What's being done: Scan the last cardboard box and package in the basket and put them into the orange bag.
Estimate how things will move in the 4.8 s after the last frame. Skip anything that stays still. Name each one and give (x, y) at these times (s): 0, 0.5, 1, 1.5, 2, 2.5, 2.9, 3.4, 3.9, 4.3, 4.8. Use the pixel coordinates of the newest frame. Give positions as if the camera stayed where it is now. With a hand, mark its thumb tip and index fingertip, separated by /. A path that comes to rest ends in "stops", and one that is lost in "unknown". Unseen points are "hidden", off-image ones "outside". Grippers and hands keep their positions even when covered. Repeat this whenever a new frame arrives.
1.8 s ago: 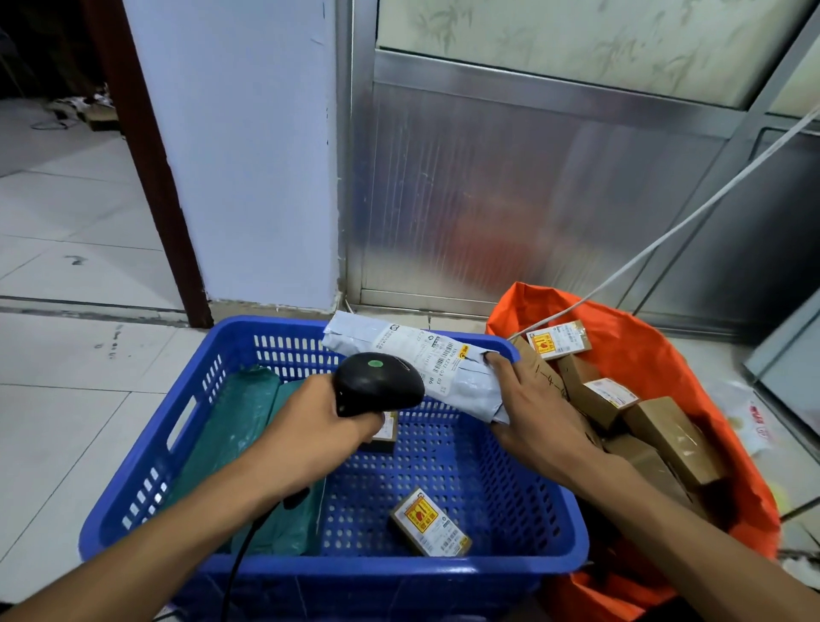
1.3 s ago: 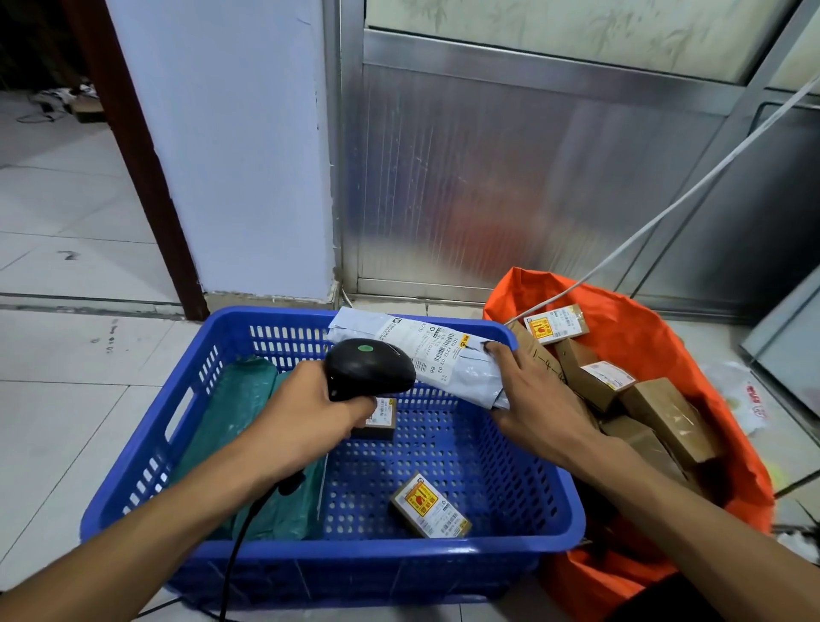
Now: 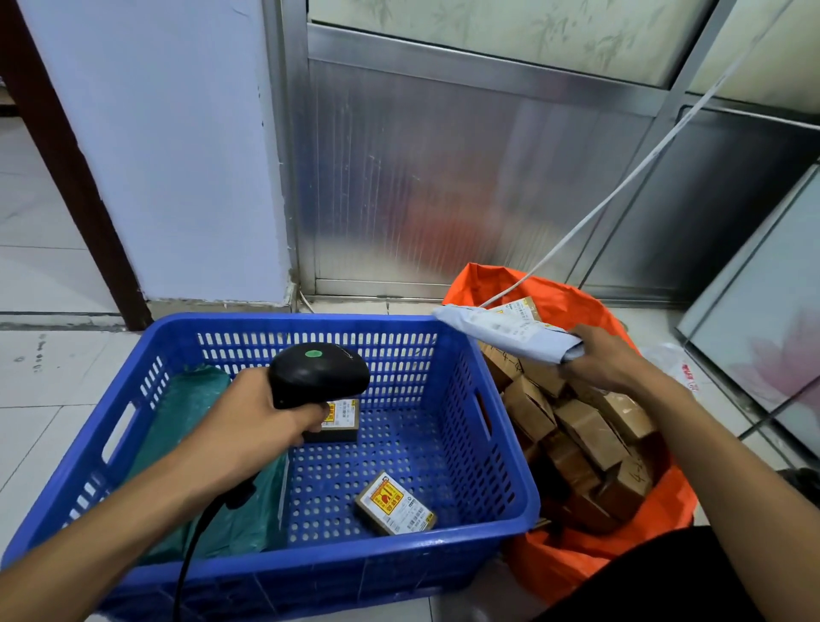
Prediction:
black barcode scanner: (314, 378) (324, 379) (304, 381) (313, 383) (310, 384) (326, 392) (336, 395) (330, 383) (343, 373) (337, 377) (333, 386)
white plastic mailer: (509, 333) (564, 350) (535, 344) (544, 321) (530, 334) (521, 365) (526, 371) stops
small cardboard box with yellow sticker: (395, 507) (395, 507) (395, 507) (395, 507) (395, 507) (395, 507) (395, 507) (387, 507) (388, 504) (376, 467) (379, 395)
left hand: (314, 414)/(326, 408) (348, 414)/(338, 423) (305, 424)/(318, 413) (316, 423)/(330, 400) (316, 422)/(333, 400) (334, 426)/(342, 412) (339, 429)/(344, 419) (327, 413)/(327, 413) (337, 398)/(328, 406) (333, 403)/(326, 407) (329, 412)/(328, 409)
right hand: (558, 374)/(564, 347) (598, 385)/(604, 383) (560, 350)/(564, 328) (561, 332)/(571, 313) (554, 359)/(552, 341) (528, 405)/(526, 379) (446, 393)/(440, 385) (395, 523)/(404, 497) (394, 541)/(404, 473) (378, 501)/(404, 455) (383, 432)/(403, 378)

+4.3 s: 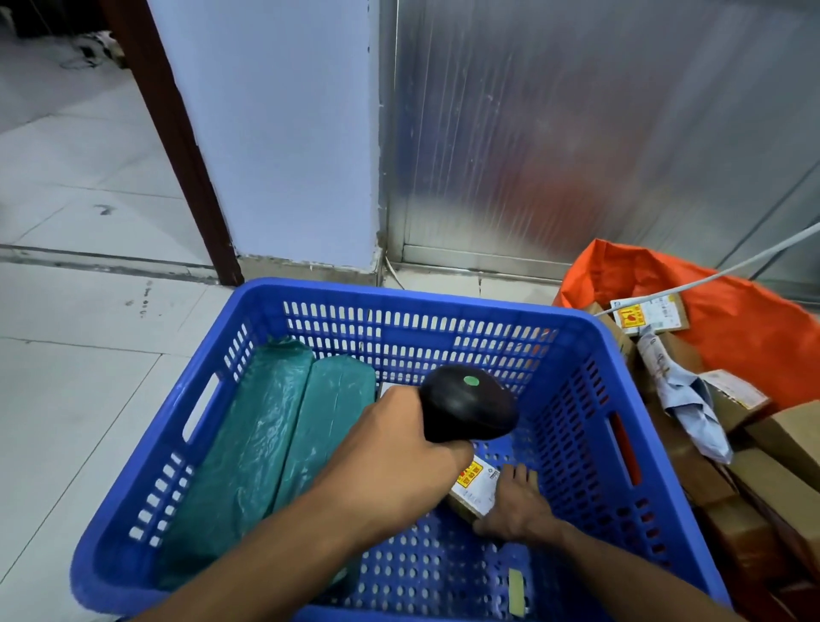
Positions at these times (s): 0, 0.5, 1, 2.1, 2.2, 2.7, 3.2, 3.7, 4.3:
black barcode scanner: (464, 405) (456, 415) (479, 434) (477, 437) (476, 438) (476, 440) (469, 435) (464, 436) (469, 450)
small cardboard box with yellow sticker: (470, 486) (505, 422) (576, 413) (545, 414) (546, 418) (541, 419) (543, 424) (541, 445) (547, 452)
left hand: (457, 444)/(447, 449) (450, 454)/(447, 448) (472, 483)/(477, 476) (473, 485)/(488, 488) (471, 485)/(486, 489) (475, 484)/(488, 480) (465, 481)/(474, 483) (459, 483)/(468, 492) (462, 498)/(468, 502)
right hand: (470, 527)/(501, 473) (499, 465)/(524, 392) (557, 459)/(582, 362) (522, 462)/(558, 365) (521, 463)/(555, 367) (523, 475)/(555, 375) (526, 475)/(558, 377) (518, 472)/(553, 381) (526, 476)/(563, 385)

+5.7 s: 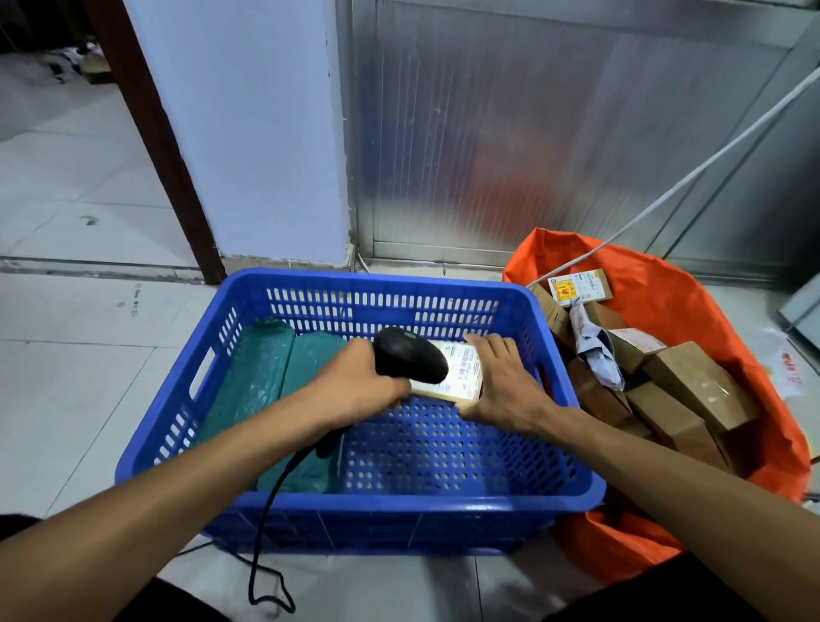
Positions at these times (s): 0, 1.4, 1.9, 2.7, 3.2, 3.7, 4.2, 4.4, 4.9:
black barcode scanner: (406, 358) (415, 339) (414, 346) (379, 332) (358, 349) (347, 336) (360, 334) (360, 332) (371, 325)
small cardboard box with yellow sticker: (443, 371) (629, 312) (650, 365) (643, 368) stops
left hand: (403, 390)/(404, 392) (428, 366)/(425, 367) (429, 363)/(426, 369) (392, 347)/(391, 351) (373, 360)/(370, 365) (363, 340)/(357, 348) (374, 343)/(367, 344) (374, 341)/(368, 343) (385, 337)/(377, 338)
right hand: (455, 408)/(468, 333) (618, 325)/(666, 320) (635, 355)/(708, 344) (418, 388)/(427, 391) (393, 410)/(401, 387) (381, 402)/(391, 374) (398, 411)/(411, 379) (402, 419)/(414, 384) (423, 432)/(436, 387)

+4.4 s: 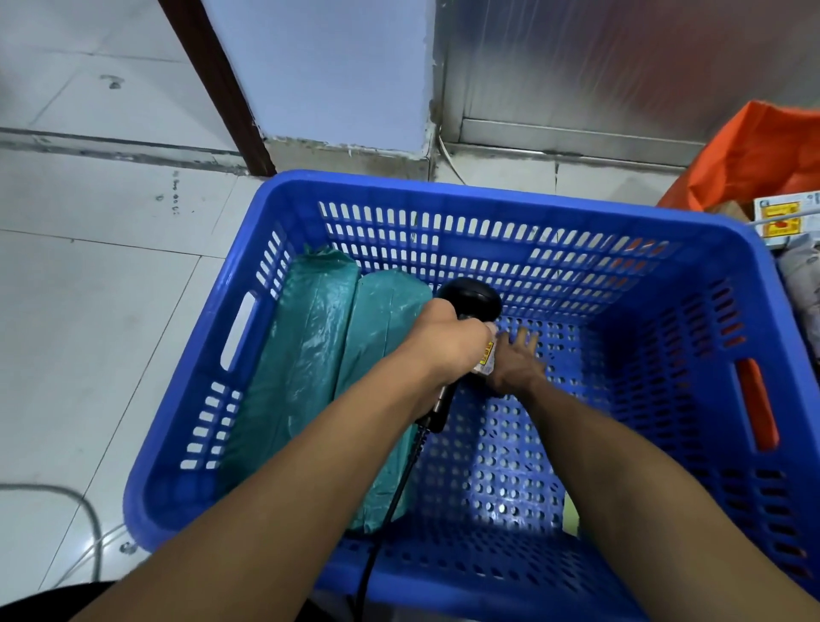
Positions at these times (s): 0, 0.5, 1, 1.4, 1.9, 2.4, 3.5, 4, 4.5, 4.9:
black barcode scanner: (466, 305) (491, 302) (555, 366) (683, 461) outside (773, 499) (736, 487) (736, 493) (734, 503) (719, 509)
small cardboard box with yellow sticker: (482, 354) (495, 368) (571, 358) (673, 374) outside outside (790, 371) (778, 377) (776, 383) (763, 381)
left hand: (488, 322)/(480, 328) (516, 329)/(497, 322) (577, 419)/(557, 409) (679, 537)/(674, 553) outside (735, 586)/(760, 585) (716, 580)/(701, 566) (715, 567)/(722, 566) (736, 586)/(725, 572) (736, 600)/(711, 573)
right hand: (490, 381)/(507, 335) (522, 414)/(546, 353) (607, 422)/(641, 338) (715, 448)/(779, 323) outside outside outside (802, 467)/outside (797, 471)/outside (808, 473)/outside

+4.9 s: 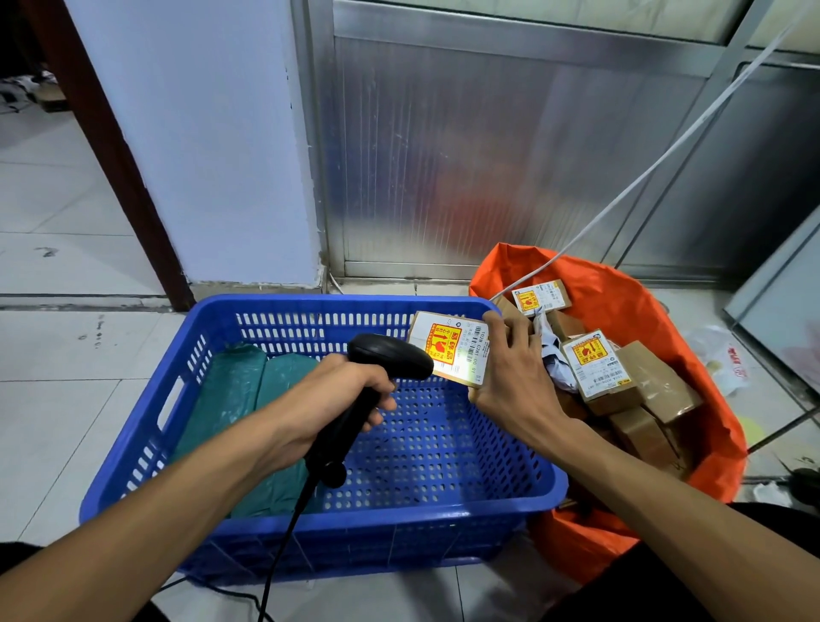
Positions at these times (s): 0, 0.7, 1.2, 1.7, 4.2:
black barcode scanner: (383, 362) (385, 361) (385, 370) (369, 339) (289, 306)
small cardboard box with yellow sticker: (450, 349) (424, 390) (421, 411) (485, 342) (578, 310)
left hand: (389, 387)/(396, 395) (377, 391)/(371, 391) (377, 390)/(365, 388) (381, 364)/(384, 362) (300, 324)/(304, 329)
right hand: (475, 384)/(486, 317) (446, 428)/(457, 354) (452, 444)/(453, 373) (489, 356)/(520, 332) (412, 360)/(401, 351)

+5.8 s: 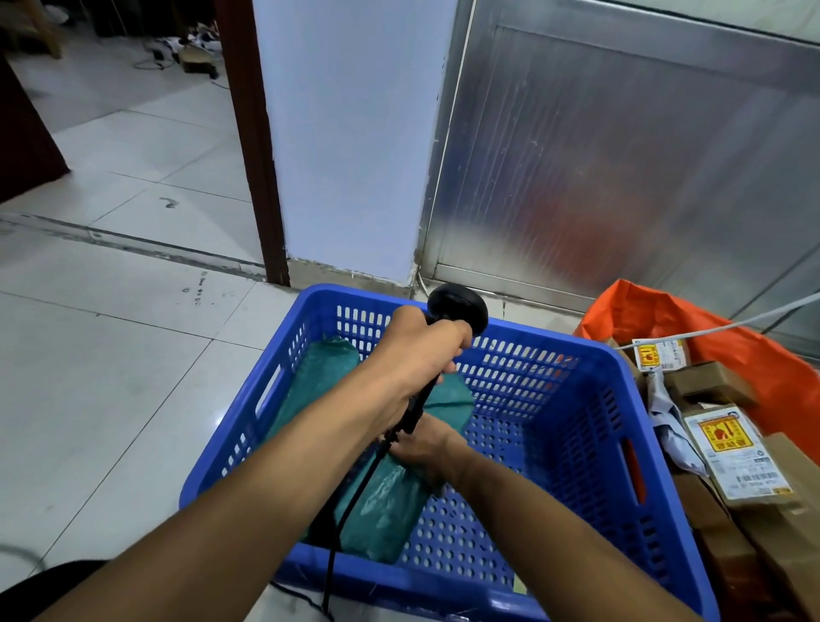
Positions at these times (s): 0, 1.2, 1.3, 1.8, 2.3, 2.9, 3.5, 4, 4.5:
black barcode scanner: (454, 315) (523, 366) (525, 368) (523, 389) (516, 379) (496, 377) (513, 381) (516, 382) (483, 361)
green plastic-wrapped package: (404, 462) (659, 409) (665, 403) (700, 373) (694, 390) (733, 403) outside outside (815, 387)
left hand: (465, 338)/(464, 347) (524, 400)/(519, 409) (530, 401)/(538, 404) (540, 420)/(538, 434) (535, 412)/(535, 419) (512, 406)/(513, 419) (528, 412)/(526, 431) (534, 412)/(532, 423) (505, 390)/(503, 401)
right hand: (420, 442)/(410, 371) (642, 365)/(643, 357) (652, 362)/(652, 354) (662, 339)/(677, 331) (658, 352)/(675, 342) (669, 412)/(717, 332) outside outside (730, 409)/(776, 345)

